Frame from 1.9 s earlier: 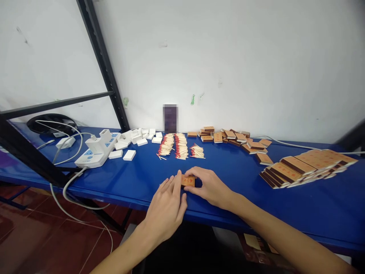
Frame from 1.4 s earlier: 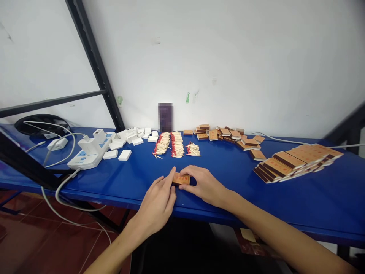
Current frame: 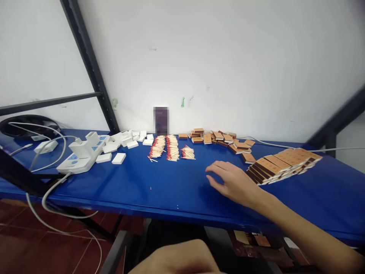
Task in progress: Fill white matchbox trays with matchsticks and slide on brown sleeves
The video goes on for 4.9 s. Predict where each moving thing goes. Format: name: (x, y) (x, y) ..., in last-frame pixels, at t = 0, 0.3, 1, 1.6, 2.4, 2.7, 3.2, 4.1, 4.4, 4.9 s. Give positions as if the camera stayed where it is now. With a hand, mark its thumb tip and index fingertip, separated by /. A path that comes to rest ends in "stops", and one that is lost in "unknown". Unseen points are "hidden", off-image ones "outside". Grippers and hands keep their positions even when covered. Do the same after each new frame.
white matchbox tray: (119, 158) (119, 158) (126, 164) (175, 186) stops
brown matchbox sleeve: (207, 139) (204, 141) (199, 145) (206, 152) (219, 164) stops
red-tipped matchstick: hidden hidden hidden hidden hidden (157, 166) (157, 167) (174, 183) (174, 183) hidden
red-tipped matchstick: hidden hidden hidden hidden hidden hidden (158, 164) (157, 166) (158, 167) (170, 183)
right hand: (210, 174)/(206, 173) (200, 146)/(196, 145) (204, 148)/(197, 147) (205, 160)/(205, 161) (174, 167)/(171, 168) (164, 166)/(164, 164) (166, 163)/(167, 167) (168, 168)/(166, 167) (162, 166)/(164, 169) (179, 178)/(181, 183)

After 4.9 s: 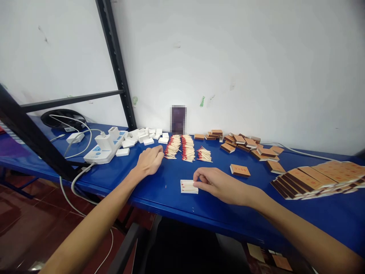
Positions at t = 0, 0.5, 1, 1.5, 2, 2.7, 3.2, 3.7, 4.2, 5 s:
small bunch of matchsticks: hidden hidden (171, 159) (171, 160) (189, 175) (187, 185) hidden hidden hidden hidden
red-tipped matchstick: hidden hidden hidden hidden hidden hidden (168, 157) (178, 169) (183, 176) hidden
left hand: (161, 153)/(161, 158) (168, 157)/(166, 158) (169, 158)/(167, 161) (170, 160)/(168, 162) (186, 174)/(183, 179) (170, 159)/(169, 161) (165, 156)/(164, 159) (176, 168)/(173, 172) (181, 169)/(180, 172) (185, 181)/(185, 184)
right hand: (195, 179)/(197, 184) (192, 162)/(192, 162) (192, 164)/(193, 166) (194, 167)/(196, 169) (195, 166)/(196, 167) (197, 165)/(197, 167) (196, 169)/(196, 171) (198, 177)/(197, 180) (198, 169)/(198, 171) (198, 166)/(199, 168)

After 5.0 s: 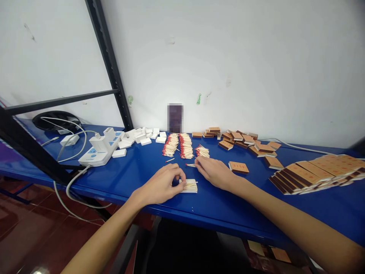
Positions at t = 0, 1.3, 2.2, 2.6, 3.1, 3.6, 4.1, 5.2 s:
left hand: (184, 182)/(183, 184) (167, 154)/(166, 156) (178, 163)/(176, 166) (177, 164)/(177, 165) (165, 156)/(165, 156) (165, 155)/(165, 158) (183, 173)/(180, 178) (166, 156)/(162, 159)
right hand: (197, 165)/(197, 168) (195, 176)/(198, 182) (200, 166)/(201, 171) (209, 160)/(209, 161) (209, 158)/(210, 162) (197, 176)/(198, 180) (213, 167)/(214, 170) (204, 161)/(206, 162)

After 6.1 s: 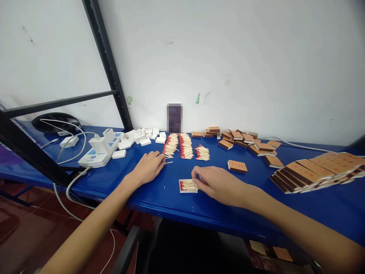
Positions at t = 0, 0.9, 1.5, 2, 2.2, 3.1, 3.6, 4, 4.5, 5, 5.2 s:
left hand: (166, 162)/(163, 164) (166, 160)/(164, 160) (172, 163)/(169, 167) (187, 176)/(183, 182) (180, 165)/(182, 165) (168, 160)/(167, 161) (167, 160)/(164, 165) (186, 173)/(185, 175) (189, 158)/(186, 157) stops
right hand: (196, 177)/(198, 182) (200, 162)/(202, 167) (206, 162)/(204, 163) (209, 166)/(210, 171) (206, 168)/(209, 173) (204, 163)/(206, 167) (198, 168)/(200, 174) (207, 159)/(208, 160) (203, 161)/(205, 164) (207, 156)/(208, 159) (208, 157)/(208, 159)

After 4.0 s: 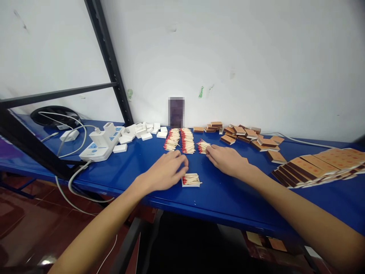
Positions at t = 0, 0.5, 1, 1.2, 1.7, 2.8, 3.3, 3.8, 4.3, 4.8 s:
left hand: (187, 167)/(186, 169) (190, 153)/(187, 152) (188, 153)/(187, 151) (188, 153)/(189, 151) (187, 151)/(185, 153) (185, 177)/(175, 182) (190, 179)/(176, 185) (186, 174)/(176, 184) (191, 184)/(186, 177) (191, 185)/(188, 178)
right hand: (208, 154)/(209, 155) (204, 156)/(206, 159) (208, 151)/(209, 154) (209, 152)/(209, 153) (188, 196)/(189, 179) (200, 178)/(195, 173) (196, 178)/(191, 173) (194, 180)/(185, 171) (196, 175)/(188, 171) (196, 175)/(189, 172)

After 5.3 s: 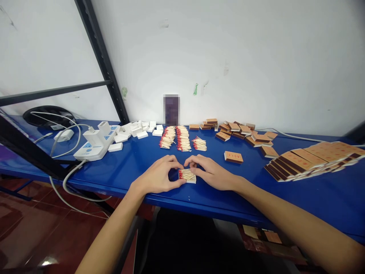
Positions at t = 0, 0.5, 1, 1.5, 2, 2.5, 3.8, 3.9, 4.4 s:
left hand: (187, 181)/(185, 172) (186, 179)/(188, 171) (187, 179)/(188, 173) (188, 180)/(190, 168) (187, 178)/(183, 169) (188, 178)/(181, 169) (167, 159)/(171, 154) (167, 160)/(173, 156) (181, 165)/(186, 165)
right hand: (190, 168)/(185, 168) (190, 172)/(188, 169) (192, 171)/(184, 165) (204, 151)/(203, 151) (194, 163)/(195, 165) (204, 152)/(205, 154) (207, 151)/(204, 151) stops

